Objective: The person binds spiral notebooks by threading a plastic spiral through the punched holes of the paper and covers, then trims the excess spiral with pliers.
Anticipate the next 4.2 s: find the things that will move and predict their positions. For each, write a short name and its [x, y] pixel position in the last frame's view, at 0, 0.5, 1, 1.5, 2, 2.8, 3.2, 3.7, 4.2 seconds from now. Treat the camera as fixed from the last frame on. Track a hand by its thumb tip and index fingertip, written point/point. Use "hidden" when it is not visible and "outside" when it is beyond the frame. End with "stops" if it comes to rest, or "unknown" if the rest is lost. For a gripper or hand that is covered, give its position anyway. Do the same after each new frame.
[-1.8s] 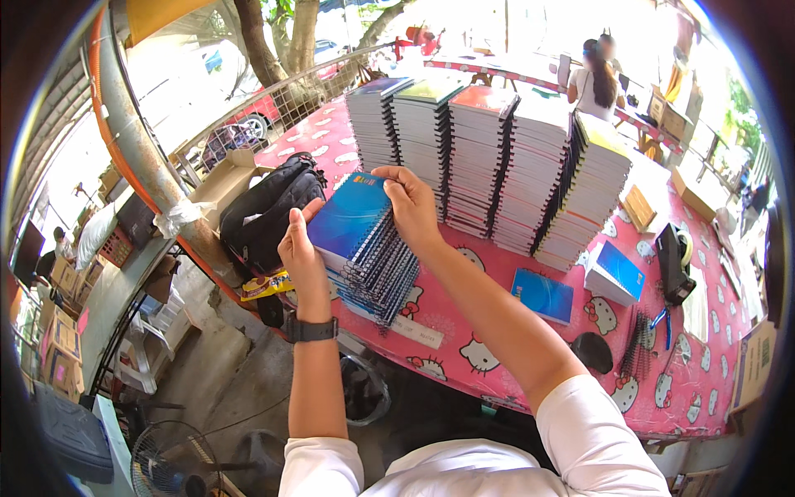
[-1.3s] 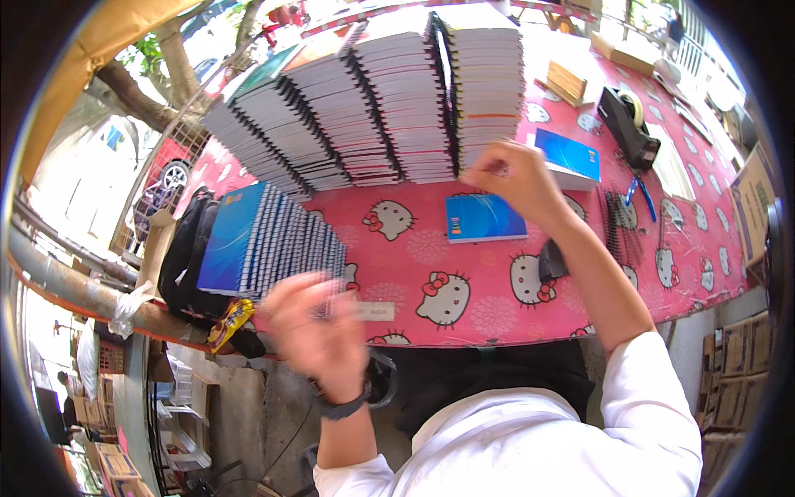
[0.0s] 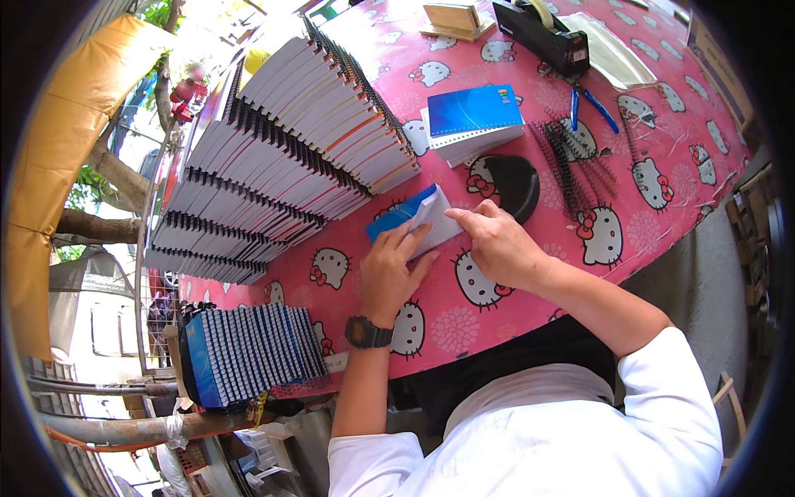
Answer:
small blue notebook: [412, 221] [414, 227] [415, 223] [401, 241] [422, 288] [455, 292] [450, 297] [444, 298] [446, 302]
black plastic spiral: hidden hidden hidden hidden hidden hidden [532, 247] [502, 252] [521, 263]
left hand: [427, 251]/[427, 226] [431, 259]/[427, 231] [419, 248]/[425, 225] [431, 284]/[420, 258] [419, 294]/[380, 275] [461, 299]/[463, 282] [458, 300]/[464, 288] [465, 297]/[463, 284] [467, 297]/[463, 292]
right hand: [478, 239]/[454, 210] [482, 238]/[458, 209] [478, 239]/[458, 209] [437, 236]/[430, 204] [436, 257]/[442, 250] [578, 123]/[580, 114] [535, 258]/[516, 240] [498, 254]/[485, 239] [518, 273]/[500, 269]

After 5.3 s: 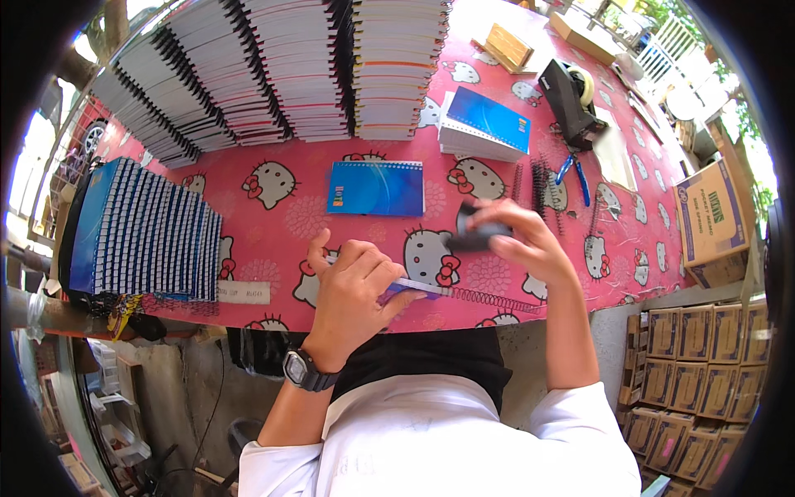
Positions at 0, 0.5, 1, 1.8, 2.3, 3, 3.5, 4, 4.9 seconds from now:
small blue notebook: [391, 285] [388, 287] [389, 283] [406, 281] [393, 293] [243, 321] [100, 227] [97, 222] [86, 220]
curved black rubber pad: [478, 229] [464, 257] [444, 255] [455, 212] stops
black plastic spiral: [492, 299] [479, 304] [455, 300] [429, 277] [407, 287] [223, 306] hidden hidden hidden
left hand: [418, 295]/[399, 279] [417, 298]/[403, 277] [401, 292]/[359, 247] [405, 284]/[371, 257] [400, 291]/[380, 274] [248, 303]/[162, 252] [77, 257]/[67, 257] [61, 279]/[59, 258] [375, 204]/[365, 164]
right hand: [491, 257]/[477, 225] [476, 275]/[460, 251] [460, 272]/[439, 254] [442, 243]/[453, 201] [384, 302]/[395, 278] [235, 308]/[217, 272] [114, 176]/[119, 138] [128, 168]/[139, 136] [531, 165]/[543, 170]

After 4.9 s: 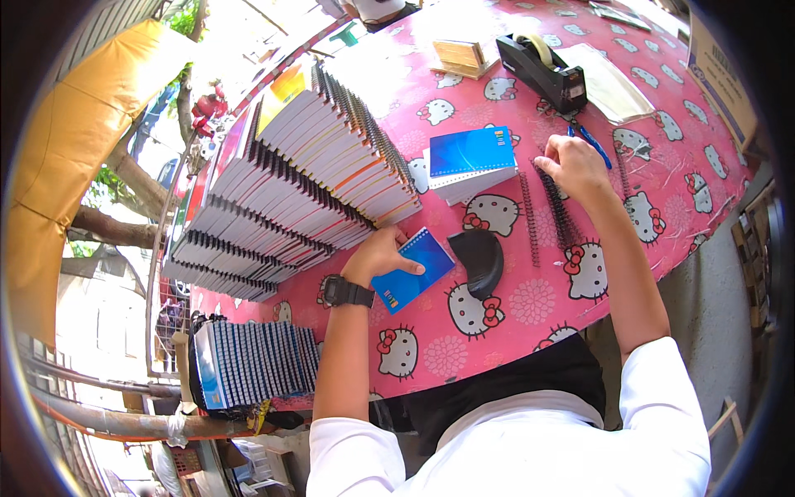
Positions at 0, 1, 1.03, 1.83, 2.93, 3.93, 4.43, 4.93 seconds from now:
small blue notebook: [412, 270] [421, 331] [421, 331] [420, 336] [416, 342] [424, 340] stops
curved black rubber pad: [479, 261] [479, 261] [479, 261] [479, 261] [479, 261] [478, 304] [478, 296] [493, 256]
black plastic spiral: [529, 219] [526, 189] [526, 190] [494, 232] [486, 320] [485, 336] [483, 335] [487, 329]
left hand: [420, 275]/[401, 243] [446, 325]/[444, 308] [445, 326]/[444, 309] [441, 333]/[447, 318] [464, 332]/[456, 316] [458, 338]/[443, 333] [459, 332]/[445, 324] [481, 330]/[468, 321]
right hand: [529, 168]/[546, 162] [531, 220]/[525, 208] [535, 221]/[526, 210] [509, 224]/[503, 214] [478, 324]/[461, 308] [505, 312]/[482, 304] [497, 295]/[474, 288] [494, 279]/[492, 244]

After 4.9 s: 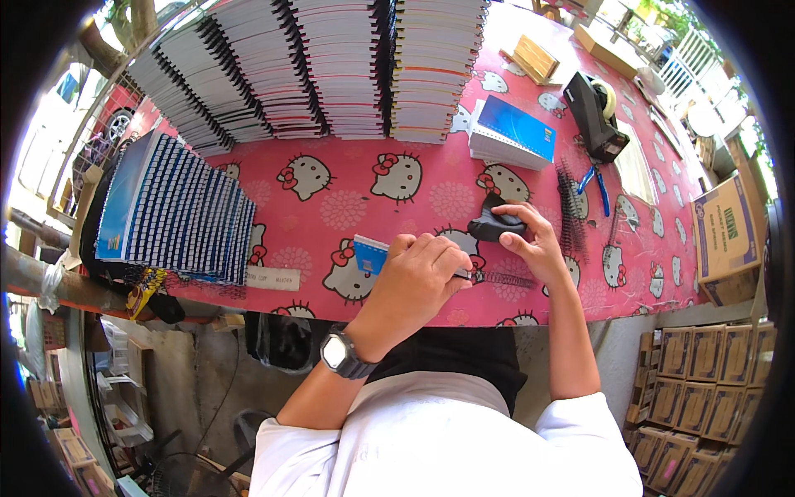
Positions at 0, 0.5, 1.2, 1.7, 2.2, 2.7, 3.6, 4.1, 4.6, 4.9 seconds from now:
curved black rubber pad: [496, 221] [477, 272] [489, 230] [497, 224] [497, 224] [497, 224] [497, 224] [497, 224] [497, 224] [489, 222]
blue-handled pliers: [594, 184] [594, 184] [594, 184] [594, 184] [594, 184] [610, 188] [462, 307] [638, 234] [632, 256] [632, 256]
black plastic spiral: [502, 278] [494, 299] [488, 278] [471, 272] [512, 266] [507, 253] [505, 255] [502, 274] [494, 286] [505, 292]
left hand: [469, 281]/[463, 266] [435, 286]/[425, 272] [447, 275]/[446, 260] [455, 281]/[455, 265] [452, 276]/[448, 262] [453, 262]/[446, 247] [440, 262]/[446, 248] [453, 262]/[451, 246] [451, 286]/[438, 256] [429, 285]/[415, 270]
right hand: [495, 240]/[496, 212] [515, 272]/[474, 263] [485, 264]/[488, 235] [473, 269]/[476, 261] [593, 198]/[602, 197] [608, 193]/[606, 175] [486, 290]/[440, 305] [623, 238]/[634, 229] [528, 248]/[533, 205] [512, 247]/[495, 225]

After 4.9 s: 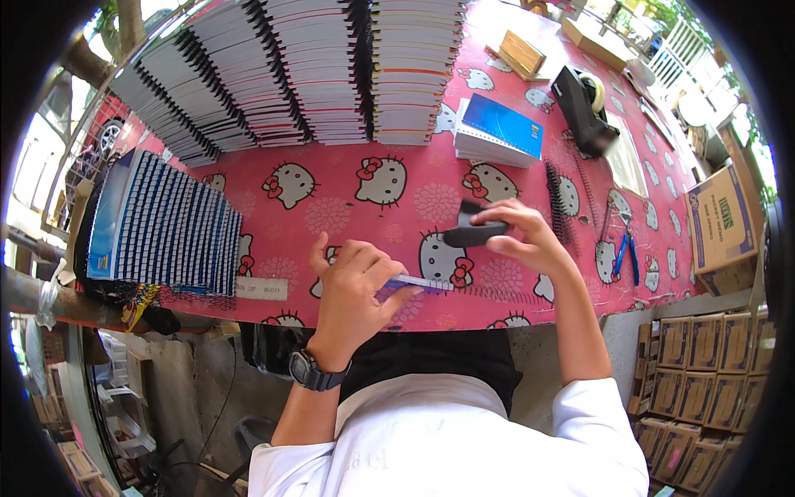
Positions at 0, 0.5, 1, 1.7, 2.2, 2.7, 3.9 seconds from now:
small blue notebook: [393, 280] [392, 278] [401, 272] [403, 271] [405, 267] [378, 269] [264, 273]
curved black rubber pad: [475, 225] [451, 255] [436, 249] [409, 232] [424, 244] stops
black plastic spiral: [494, 294] [471, 291] [449, 284] [437, 279] [414, 251] [370, 245] hidden
left hand: [418, 290]/[403, 276] [416, 292]/[403, 278] [406, 280]/[369, 240] [407, 278]/[372, 252] [404, 265]/[381, 244] [371, 259]/[350, 244] [285, 276]/[245, 245]
right hand: [501, 249]/[484, 227] [478, 276]/[456, 257] [470, 262]/[443, 244] [423, 255]/[414, 234] [406, 267]/[400, 227] [379, 256]/[375, 224] [266, 237]/[259, 219]

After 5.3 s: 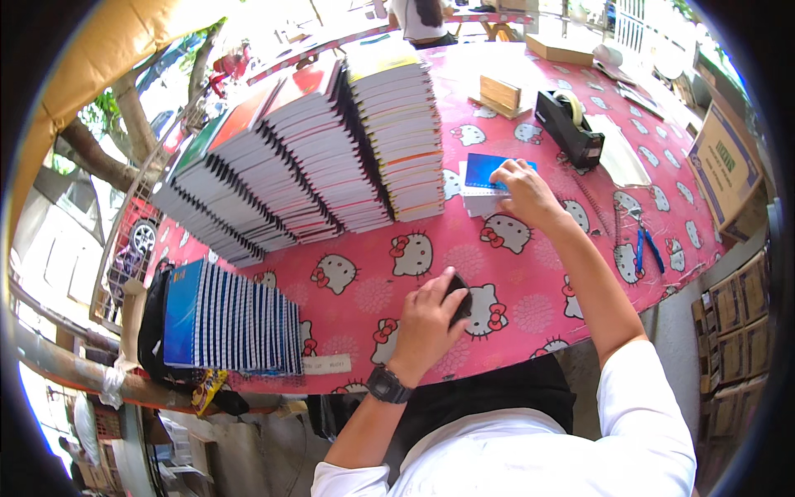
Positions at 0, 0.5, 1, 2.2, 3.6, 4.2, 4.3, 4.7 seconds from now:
stack of unbound blue notebooks: [494, 183] [488, 189] [497, 194] [498, 213] [505, 237] [487, 245] [487, 248] [459, 218]
curved black rubber pad: [457, 299] [397, 262] stops
left hand: [460, 317]/[455, 294] [479, 255]/[464, 234] [488, 210]/[492, 213] [449, 203]/[464, 223] [478, 279]/[493, 209] [478, 274]/[420, 209] [480, 281]/[431, 219] [443, 229]/[425, 225]
right hand: [496, 202]/[495, 182] [493, 158]/[502, 169] [492, 163]/[501, 181] [508, 176]/[502, 210] [514, 271]/[532, 192] [503, 275]/[512, 209] [503, 275]/[513, 207] [486, 205]/[485, 198]

